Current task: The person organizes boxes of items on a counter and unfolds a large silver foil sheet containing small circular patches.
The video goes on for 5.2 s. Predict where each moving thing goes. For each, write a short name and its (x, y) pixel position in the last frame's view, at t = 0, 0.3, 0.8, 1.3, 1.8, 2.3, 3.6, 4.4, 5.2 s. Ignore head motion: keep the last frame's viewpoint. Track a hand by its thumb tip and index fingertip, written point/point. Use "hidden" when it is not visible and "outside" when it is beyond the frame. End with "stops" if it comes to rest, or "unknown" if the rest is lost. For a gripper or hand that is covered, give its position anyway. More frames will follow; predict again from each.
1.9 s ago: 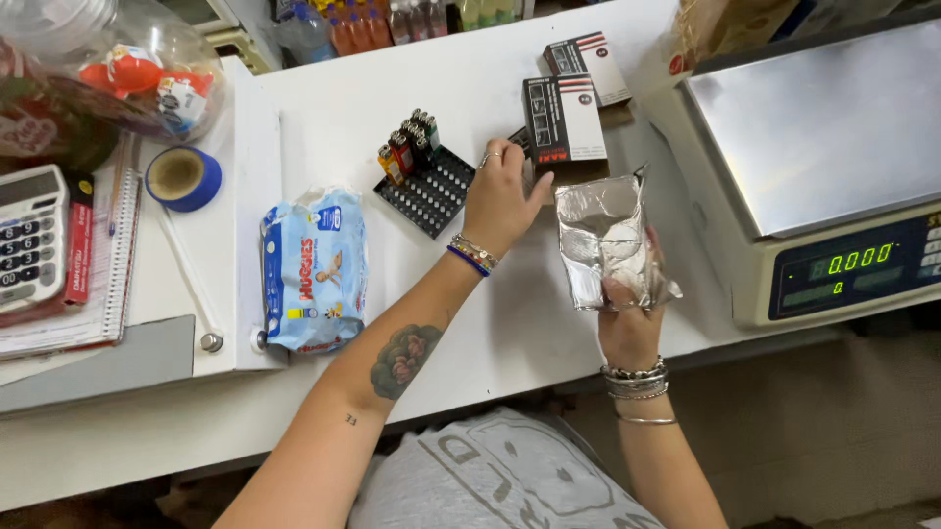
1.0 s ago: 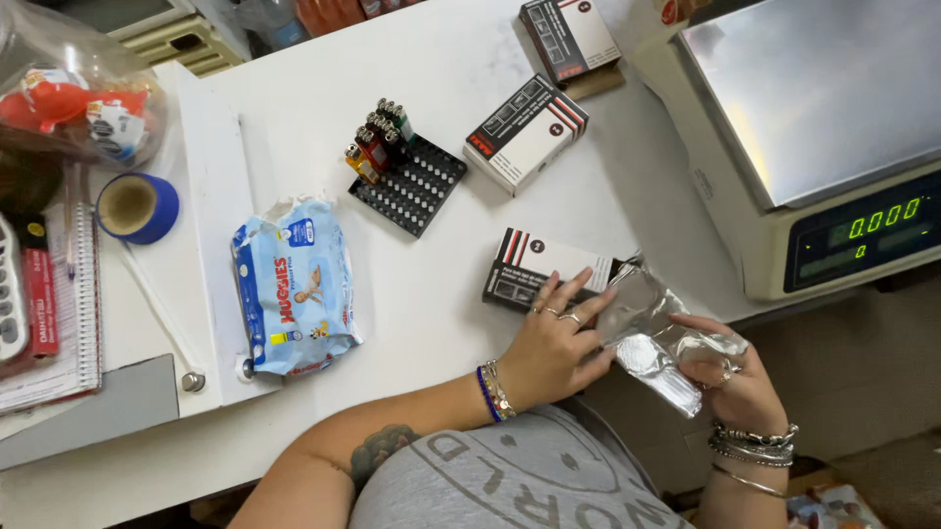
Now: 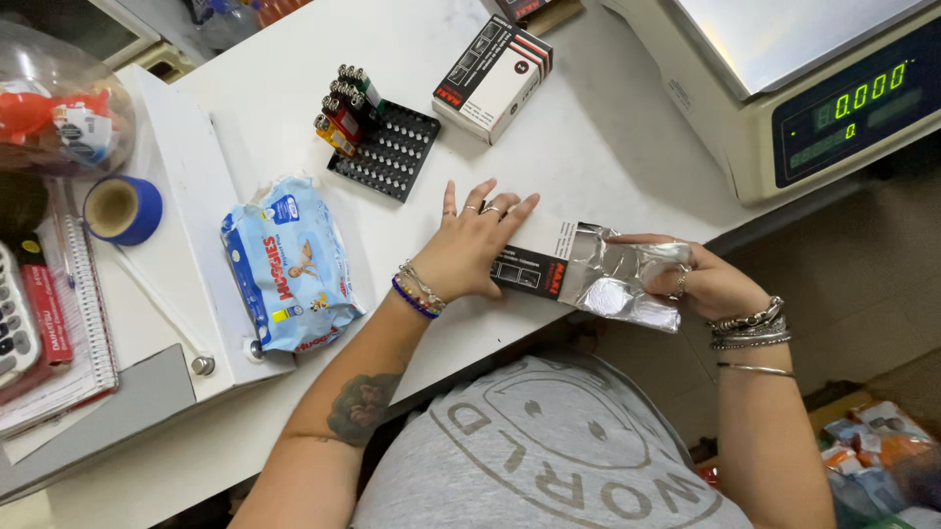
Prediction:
folded silver foil sheet: (623, 276) (616, 276) (628, 268) (617, 251) (615, 244) (612, 258) hidden hidden (666, 181)
black and white Maxi patch box: (526, 254) (530, 261) (545, 270) (550, 272) (550, 269) (551, 261) (555, 252) (602, 164) (605, 125)
black and white Maxi patch box: (493, 78) (493, 78) (493, 78) (493, 78) (493, 78) (493, 78) (493, 78) (506, 57) (502, 255)
left hand: (493, 304)/(532, 200) (508, 302)/(535, 217) (543, 316)/(539, 225) (556, 319)/(546, 226) (554, 317)/(545, 226) (558, 309)/(540, 222) (560, 310)/(532, 218) (515, 127)/(444, 63) (525, 315)/(433, 236)
right hand: (646, 294)/(614, 241) (615, 276)/(611, 234) (618, 265)/(641, 247) (612, 264)/(626, 272) (612, 250)/(616, 261) (602, 253)/(605, 224) (591, 229)/(591, 217) (605, 254)/(589, 230) (568, 241)/(567, 251)

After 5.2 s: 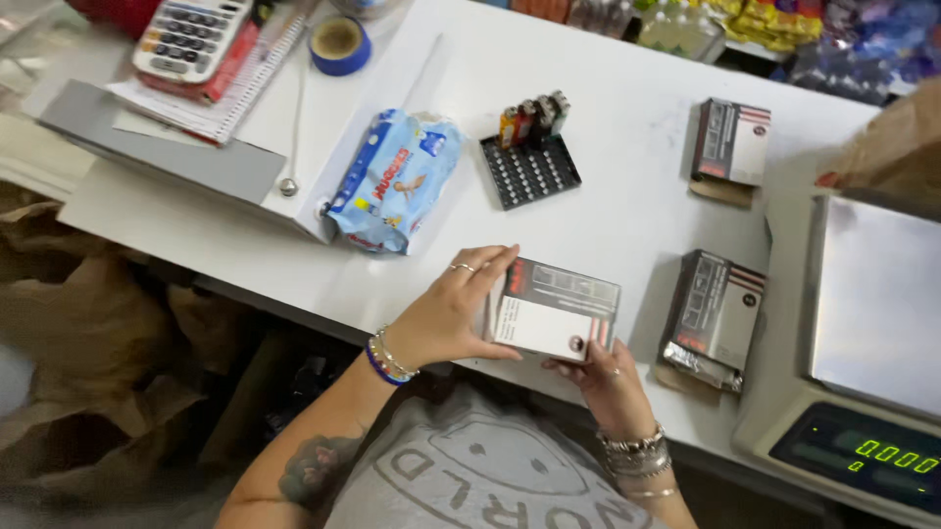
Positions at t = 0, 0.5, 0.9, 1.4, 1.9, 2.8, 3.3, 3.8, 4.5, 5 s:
black and white Maxi patch box: (556, 310) (572, 328) (602, 330) (608, 321) (650, 305) (658, 217) stops
foil sheet of round black patches: hidden hidden hidden hidden (529, 294) (527, 308) (513, 306) (536, 282) (513, 308) (534, 283)
left hand: (519, 361)/(515, 250) (513, 356)/(512, 297) (526, 298)/(557, 291) (539, 292)/(565, 304) (509, 277)/(517, 271) (516, 315)/(517, 261) (501, 273)/(495, 252) (523, 257)/(522, 243) (495, 251)/(502, 259) (456, 216)/(459, 217)
right hand: (592, 343)/(583, 348) (608, 357)/(587, 352) (629, 371)/(635, 344) (620, 348)/(678, 307) (711, 327)/(715, 311) (565, 312)/(545, 299) (571, 323)/(550, 318) (522, 357)/(536, 329) (571, 331)/(548, 287) (673, 346)/(665, 345)

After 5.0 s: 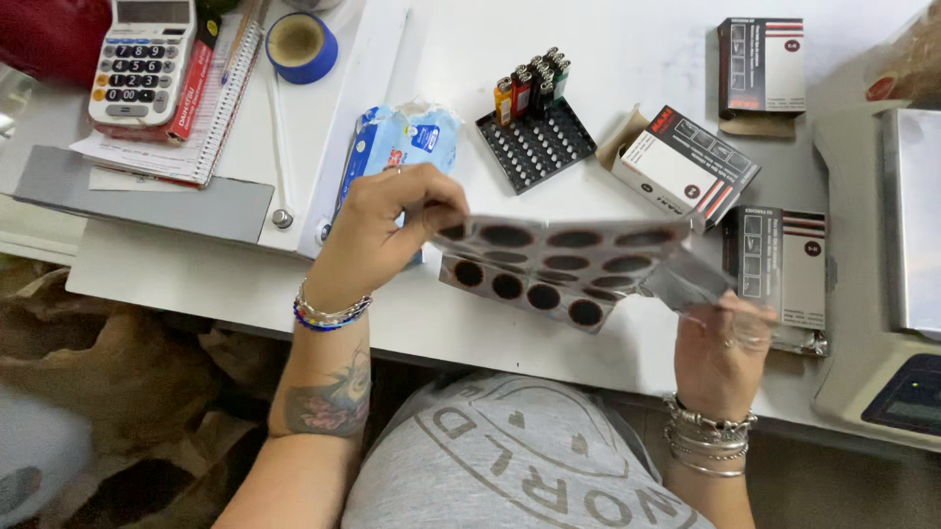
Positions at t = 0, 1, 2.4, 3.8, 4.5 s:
foil sheet of round black patches: (566, 267) (612, 276) (593, 302) (609, 322) (599, 315)
left hand: (469, 212)/(473, 213) (531, 311)/(526, 255) (439, 303)/(417, 280) (418, 282)/(414, 277) (489, 264)/(484, 254)
right hand: (730, 306)/(722, 306) (780, 412)/(824, 392) (775, 327)/(808, 281) (856, 384)/(861, 376) (765, 306)/(764, 312)

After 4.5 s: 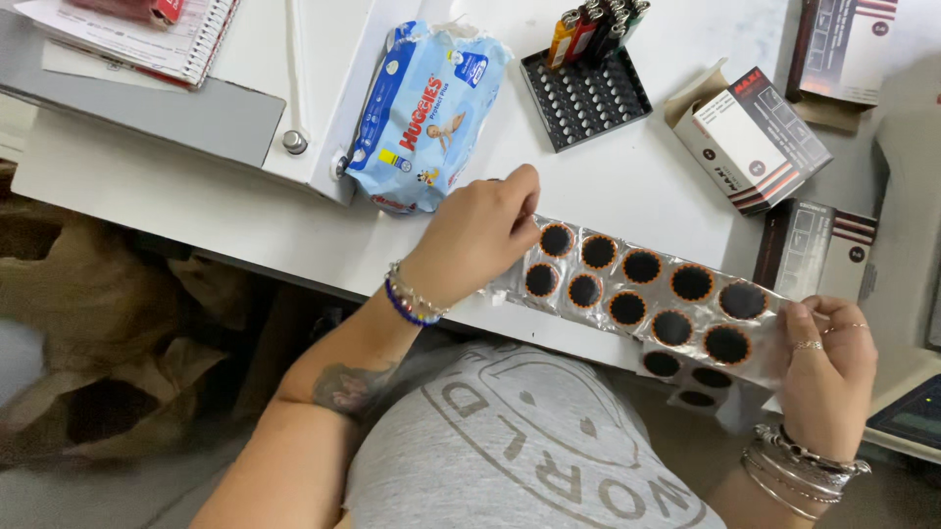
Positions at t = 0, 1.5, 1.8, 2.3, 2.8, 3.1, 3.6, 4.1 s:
foil sheet of round black patches: (632, 294) (672, 360) (646, 333) (632, 323) (618, 300) (643, 288) (646, 312) (642, 316)
left hand: (524, 225)/(522, 213) (641, 335)/(642, 356) (631, 351)/(654, 337) (631, 295)/(627, 270) (593, 265)/(591, 263) (599, 255)/(600, 243) (621, 329)/(624, 290) (620, 342)/(617, 314)
right hand: (802, 305)/(799, 310) (761, 318)/(762, 299) (691, 287)/(700, 301) (682, 316)/(676, 312) (771, 327)/(765, 329) (700, 388)/(695, 276) (634, 343)/(680, 307) (614, 337)/(642, 305)

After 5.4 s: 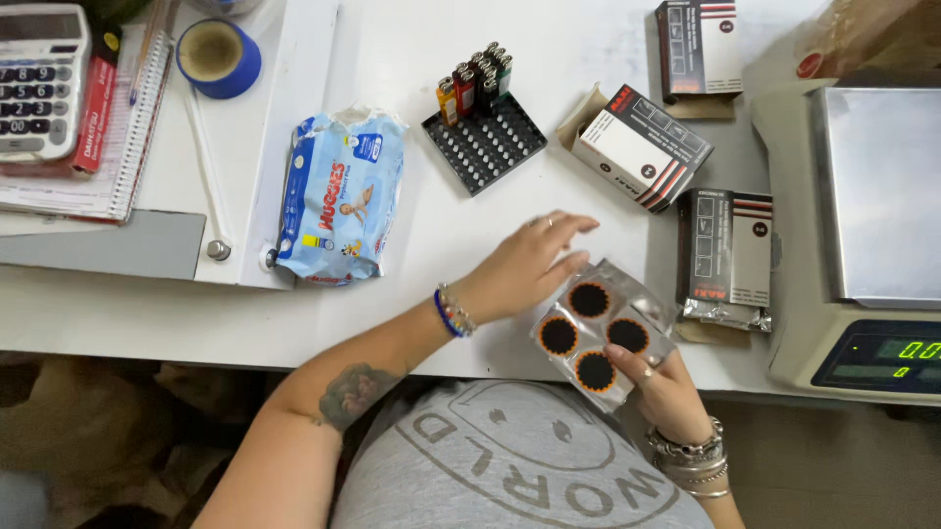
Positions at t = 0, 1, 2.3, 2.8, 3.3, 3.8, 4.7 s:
black and white Maxi patch box: (643, 147) (603, 240) (569, 369) (572, 385) (557, 381) stops
foil sheet of round black patches: (603, 332) (685, 337) (647, 299) (651, 338) (611, 332) (595, 331) (578, 328)
left hand: (586, 256)/(597, 228) (579, 230)/(581, 223) (534, 316)/(571, 300) (569, 339)/(580, 313) (530, 327)/(538, 337) (551, 349)/(532, 343) (558, 343)/(576, 324)
right hand: (610, 347)/(613, 321) (683, 357)/(699, 315) (643, 345)/(643, 328) (662, 357)/(661, 318) (634, 375)/(638, 351) (647, 348)/(666, 337) (599, 369)/(631, 359)

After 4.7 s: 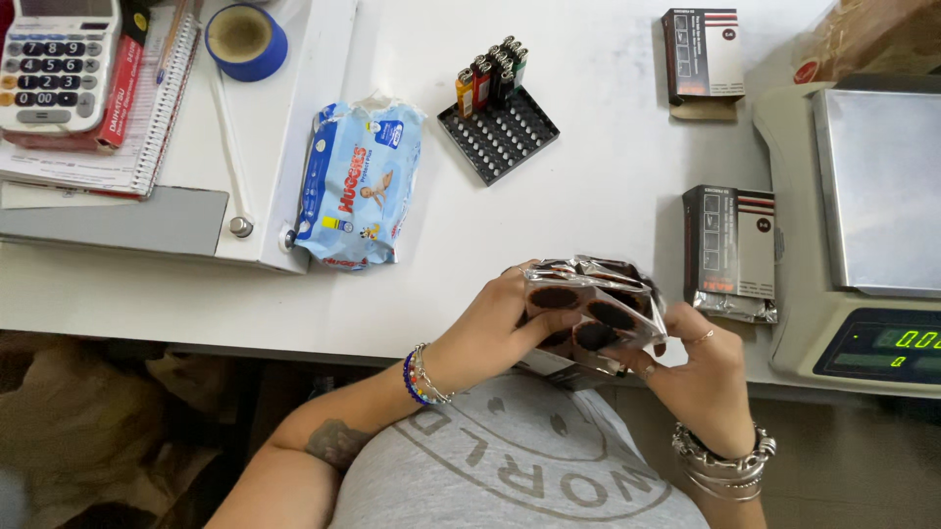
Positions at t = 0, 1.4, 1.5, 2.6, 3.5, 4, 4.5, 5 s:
black and white Maxi patch box: (570, 363) (584, 343) (578, 334) (576, 326) (703, 252) (734, 259) stops
foil sheet of round black patches: (594, 306) (586, 343) (574, 333) hidden hidden hidden hidden hidden
left hand: (579, 314)/(594, 299) (549, 336)/(559, 332) (564, 348)/(567, 311) (572, 259)/(581, 235) (691, 203)/(680, 191) (690, 111)/(696, 41) (615, 90)/(611, 97) (628, 64)/(627, 73)
right hand: (611, 350)/(643, 339) (576, 395)/(590, 363) (590, 377)/(595, 356) (648, 273)/(624, 265) (726, 354)/(696, 359) (668, 350)/(655, 348) (654, 328)/(649, 332) (631, 321)/(640, 318)

